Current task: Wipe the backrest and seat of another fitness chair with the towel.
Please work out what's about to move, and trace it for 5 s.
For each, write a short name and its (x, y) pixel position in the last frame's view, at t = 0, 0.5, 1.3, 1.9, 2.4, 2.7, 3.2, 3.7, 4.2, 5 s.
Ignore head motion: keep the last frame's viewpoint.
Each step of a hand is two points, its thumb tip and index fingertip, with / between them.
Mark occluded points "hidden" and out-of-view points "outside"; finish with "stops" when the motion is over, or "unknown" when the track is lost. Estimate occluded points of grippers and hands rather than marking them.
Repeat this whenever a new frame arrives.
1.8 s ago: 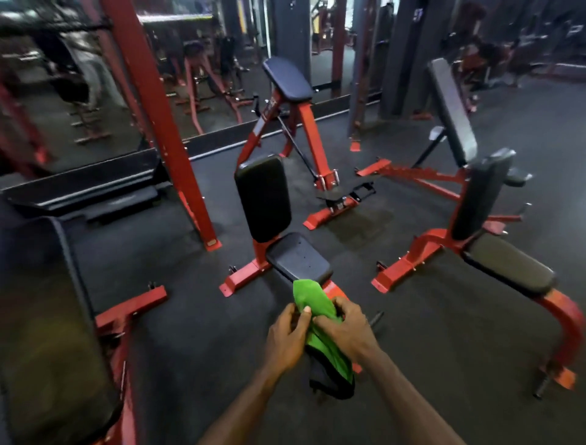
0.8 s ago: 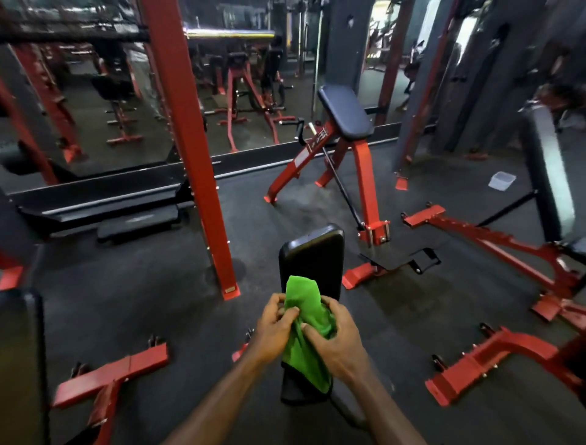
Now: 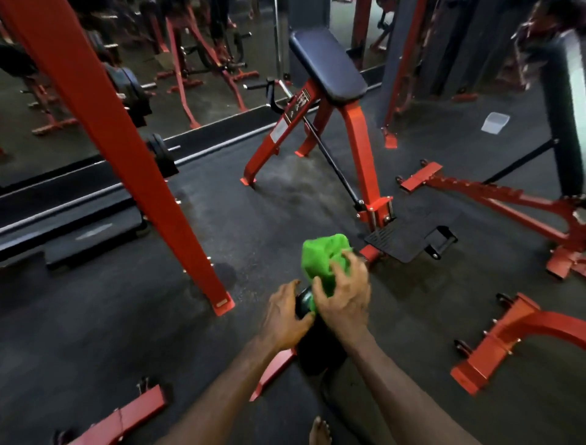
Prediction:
green microfiber towel: (326, 260) (324, 273) (325, 264) (323, 271) (341, 251) (348, 251) (353, 254) (363, 258) (357, 257) (312, 295)
left hand: (313, 313)/(298, 286) (320, 321)/(315, 298) (315, 313)/(308, 298) (315, 316)/(308, 298) (334, 307)/(320, 282) (343, 300)/(326, 281) (351, 290)/(330, 275) (351, 292)/(332, 278) (314, 261)/(325, 269) (308, 265)/(315, 281)
right hand: (316, 281)/(330, 264) (301, 286)/(309, 275) (313, 275)/(327, 263) (302, 277)/(313, 271) (337, 240)/(344, 247) (348, 238)/(352, 247) (352, 241)/(347, 248) (363, 240)/(356, 247) (339, 251)/(343, 248) (284, 306)/(294, 292)

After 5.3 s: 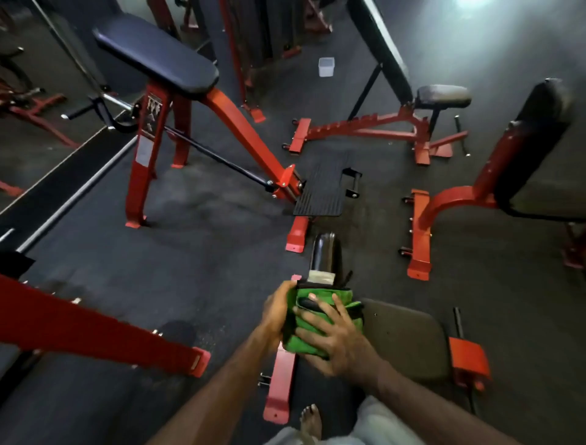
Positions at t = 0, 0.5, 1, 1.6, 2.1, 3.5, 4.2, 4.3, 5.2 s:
green microfiber towel: (320, 319) (318, 312) (313, 282) (315, 279) (322, 245) (332, 243) (330, 237) (329, 237) (328, 296)
left hand: (300, 282)/(306, 294) (296, 281)/(306, 290) (299, 276)/(302, 278) (294, 264)/(296, 273) (301, 249)/(305, 251) (307, 255)/(302, 262) (302, 256)/(310, 263) (293, 257)/(307, 265) (315, 265)/(319, 269)
right hand: (301, 354)/(294, 330) (295, 339)/(294, 314) (302, 298)/(301, 280) (302, 299)/(301, 286) (304, 263)/(304, 255) (322, 222)/(317, 236) (318, 241)/(317, 233) (316, 241)/(316, 233) (293, 309)/(322, 263)

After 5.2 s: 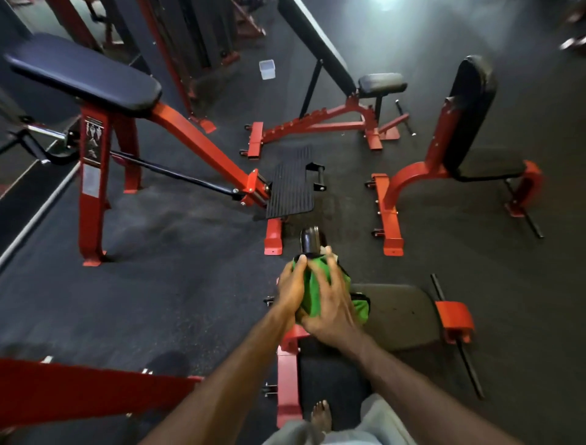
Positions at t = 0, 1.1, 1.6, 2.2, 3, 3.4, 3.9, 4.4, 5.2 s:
green microfiber towel: (326, 290) (328, 318) (367, 292) (333, 282) (379, 321) (391, 315) (393, 310) (381, 314) (371, 299)
left hand: (306, 263)/(310, 266) (341, 305)/(299, 269) (316, 281)/(299, 270) (317, 280)/(303, 259) (377, 266)/(358, 262) (375, 283)/(362, 278) (364, 313)/(347, 305) (353, 305)/(339, 301) (343, 303)/(334, 302)
right hand: (295, 311)/(313, 260) (319, 362)/(345, 301) (352, 289)/(371, 274) (322, 266)/(331, 262) (379, 295)/(374, 312) (387, 299)/(385, 305) (376, 311)/(383, 293) (370, 323)/(360, 301) (352, 291)/(355, 284)

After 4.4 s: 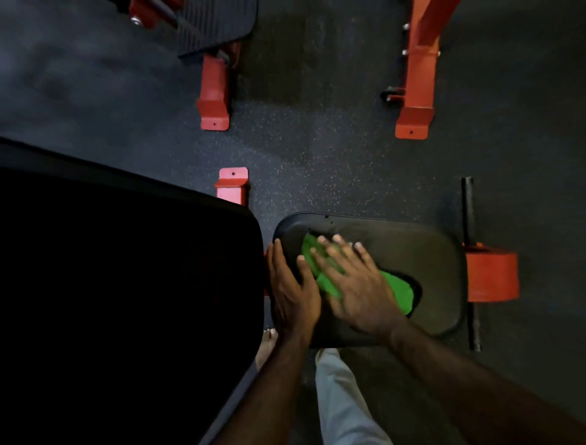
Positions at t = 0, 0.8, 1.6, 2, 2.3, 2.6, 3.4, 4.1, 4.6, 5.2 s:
green microfiber towel: (353, 277) (341, 243) (336, 256) (376, 256) (377, 260) (390, 268) (443, 271) (447, 289) (441, 292) (389, 300)
left hand: (299, 259)/(277, 244) (279, 254)/(268, 243) (279, 251)/(270, 240) (288, 251)/(272, 239) (312, 244)/(286, 230) (354, 249)/(332, 223) (391, 266)/(375, 234) (409, 278)/(395, 244) (376, 280)/(362, 249) (319, 308)/(294, 280)
right hand: (328, 290)/(316, 248) (302, 227)/(316, 208) (315, 271)/(302, 239) (352, 245)/(365, 214) (354, 259)/(357, 224) (368, 275)/(363, 236) (430, 249)/(458, 241) (423, 289)/(459, 272) (424, 285)/(467, 276) (375, 301)/(404, 269)

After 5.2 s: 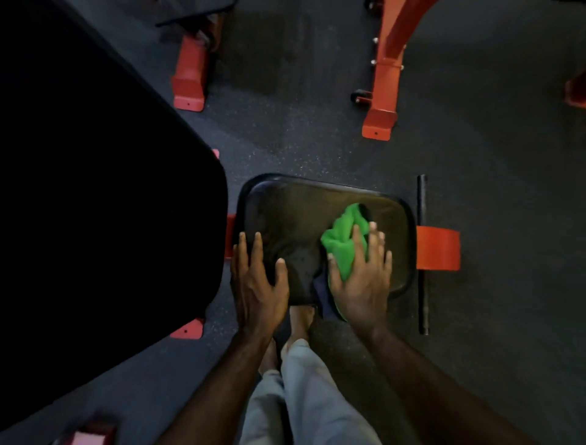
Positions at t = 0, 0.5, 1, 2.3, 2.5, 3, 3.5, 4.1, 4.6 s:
green microfiber towel: (346, 257) (302, 275) (307, 256) (261, 265) (264, 235) (260, 295) (301, 290) (326, 284) (344, 287)
left hand: (280, 259)/(256, 235) (264, 274)/(237, 258) (250, 274)/(226, 265) (235, 276)/(228, 258) (231, 277)/(228, 261) (223, 290)/(225, 285) (240, 283)/(229, 268) (249, 272)/(230, 254) (261, 261)/(251, 242)
right hand: (333, 258)/(361, 228) (294, 290)/(289, 249) (292, 265)/(300, 226) (245, 276)/(236, 237) (254, 245)/(249, 206) (257, 315)/(239, 279) (322, 324)/(314, 273) (309, 310)/(328, 263) (333, 306)/(353, 264)

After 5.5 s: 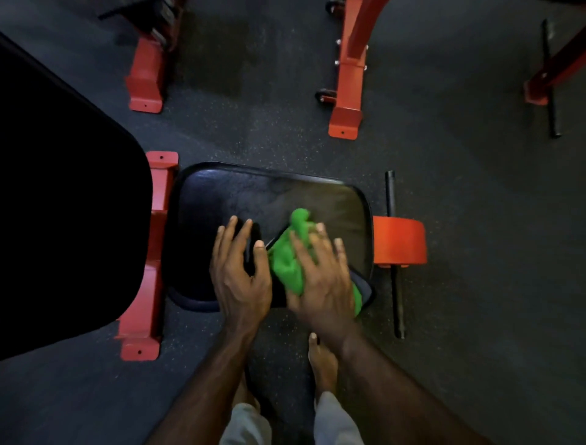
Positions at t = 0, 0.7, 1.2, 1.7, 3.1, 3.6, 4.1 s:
green microfiber towel: (311, 264) (321, 232) (304, 201) (226, 192) (246, 237) (264, 266) (244, 287)
left hand: (256, 243)/(247, 223) (269, 239)/(252, 213) (198, 224)/(173, 207) (172, 222)/(162, 209) (170, 237)/(161, 224) (161, 263)/(156, 246) (161, 272)/(155, 255)
right hand: (290, 275)/(300, 230) (293, 239)/(306, 196) (273, 167)/(297, 158) (181, 200)/(179, 173) (223, 259)/(206, 222) (225, 271)/(229, 229) (229, 312)/(203, 270)

